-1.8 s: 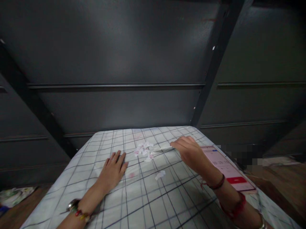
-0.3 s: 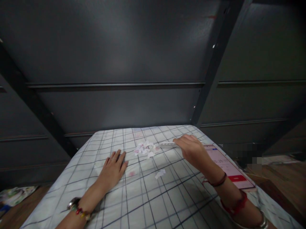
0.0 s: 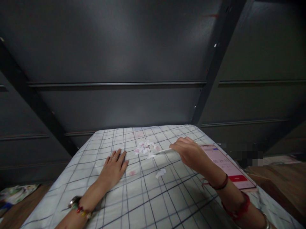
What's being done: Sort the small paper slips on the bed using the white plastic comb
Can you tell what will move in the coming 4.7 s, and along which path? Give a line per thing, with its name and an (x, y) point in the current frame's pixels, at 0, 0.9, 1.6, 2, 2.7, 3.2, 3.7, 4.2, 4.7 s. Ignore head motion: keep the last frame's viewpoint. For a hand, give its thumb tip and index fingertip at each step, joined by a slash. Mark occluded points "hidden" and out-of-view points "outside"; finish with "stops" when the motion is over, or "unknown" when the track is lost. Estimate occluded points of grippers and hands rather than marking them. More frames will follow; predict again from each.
white plastic comb: (166, 150) (166, 149) (167, 149) (166, 151) (163, 153) (169, 153) (180, 155) (181, 155) (170, 156)
right hand: (182, 148)/(173, 152) (183, 147)/(173, 150) (183, 147)/(173, 150) (184, 149)/(175, 153) (178, 149)/(169, 153) (182, 147)/(175, 154) (192, 147)/(186, 154) (191, 147)/(187, 154) (188, 151)/(181, 158)

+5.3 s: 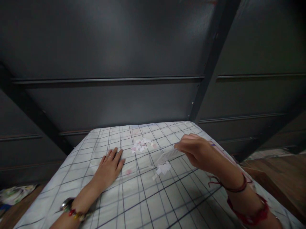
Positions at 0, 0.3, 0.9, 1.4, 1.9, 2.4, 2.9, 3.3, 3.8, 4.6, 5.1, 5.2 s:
white plastic comb: (169, 155) (165, 156) (166, 159) (166, 160) (169, 146) (164, 145) (168, 149) (160, 152) (160, 154) (158, 143) (162, 148) (165, 147)
right hand: (186, 147)/(183, 156) (181, 150)/(174, 157) (180, 151)/(173, 159) (182, 151)/(173, 158) (186, 143)/(177, 148) (180, 145)/(170, 149) (182, 148)/(176, 154) (177, 152)/(168, 157) (176, 154)/(167, 159) (174, 142)/(164, 142) (177, 142)/(167, 145) (176, 142)/(167, 145)

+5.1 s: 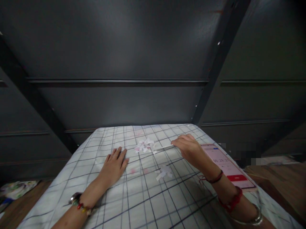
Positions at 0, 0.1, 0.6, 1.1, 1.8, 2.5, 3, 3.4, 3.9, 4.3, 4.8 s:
white plastic comb: (167, 148) (170, 148) (169, 143) (166, 145) (163, 149) (160, 147) (160, 150) (160, 153) (168, 154) (168, 144) (155, 147)
right hand: (182, 143)/(172, 146) (182, 143)/(172, 146) (182, 141)/(173, 143) (181, 143)/(170, 144) (175, 146)/(166, 151) (171, 144)/(163, 147) (171, 145)/(165, 151) (175, 147)/(166, 152) (178, 146)/(175, 153) (180, 141)/(173, 144) (158, 148)/(153, 148)

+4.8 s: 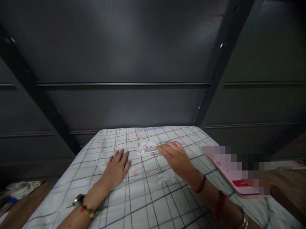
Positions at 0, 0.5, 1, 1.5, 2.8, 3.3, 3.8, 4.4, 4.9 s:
white plastic comb: (157, 150) (163, 147) (164, 150) (164, 153) (165, 147) (168, 149) (177, 155) (173, 159) (167, 157)
small pinkish paper slip: hidden hidden (153, 153) (155, 156) (156, 159) (156, 159) (157, 163) (152, 170) (146, 172)
right hand: (161, 150)/(156, 151) (176, 146)/(166, 146) (177, 148)/(167, 151) (176, 149)/(166, 152) (177, 146)/(167, 148) (184, 148)/(172, 149) (189, 150)/(182, 154) (188, 153)/(182, 161) (184, 150)/(173, 155)

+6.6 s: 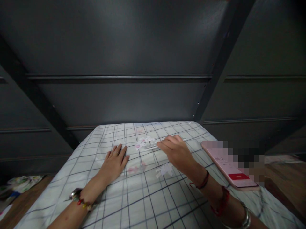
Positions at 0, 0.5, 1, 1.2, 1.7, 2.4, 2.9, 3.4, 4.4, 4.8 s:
white plastic comb: (155, 147) (154, 147) (155, 145) (154, 145) (154, 148) (157, 149) (152, 153) (156, 150) (166, 137) (164, 140)
right hand: (163, 145)/(158, 149) (160, 145)/(156, 149) (157, 145)/(154, 147) (158, 144)/(154, 147) (163, 145)/(156, 149) (172, 146)/(162, 150) (166, 151)/(156, 154) (170, 148)/(159, 151) (176, 138)/(168, 137) (176, 139)/(167, 139)

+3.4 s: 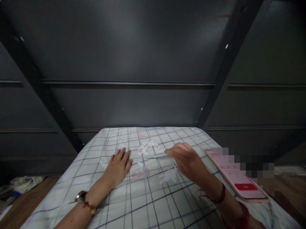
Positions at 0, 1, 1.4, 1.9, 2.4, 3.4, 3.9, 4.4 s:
white plastic comb: (161, 155) (171, 143) (169, 145) (168, 147) (173, 148) (169, 149) (166, 150) (171, 151)
right hand: (175, 154)/(164, 156) (181, 144)/(172, 143) (181, 145)/(171, 144) (181, 147)/(171, 146) (186, 147)/(177, 146) (182, 150)/(172, 151) (180, 149)/(170, 151) (186, 149)/(175, 152)

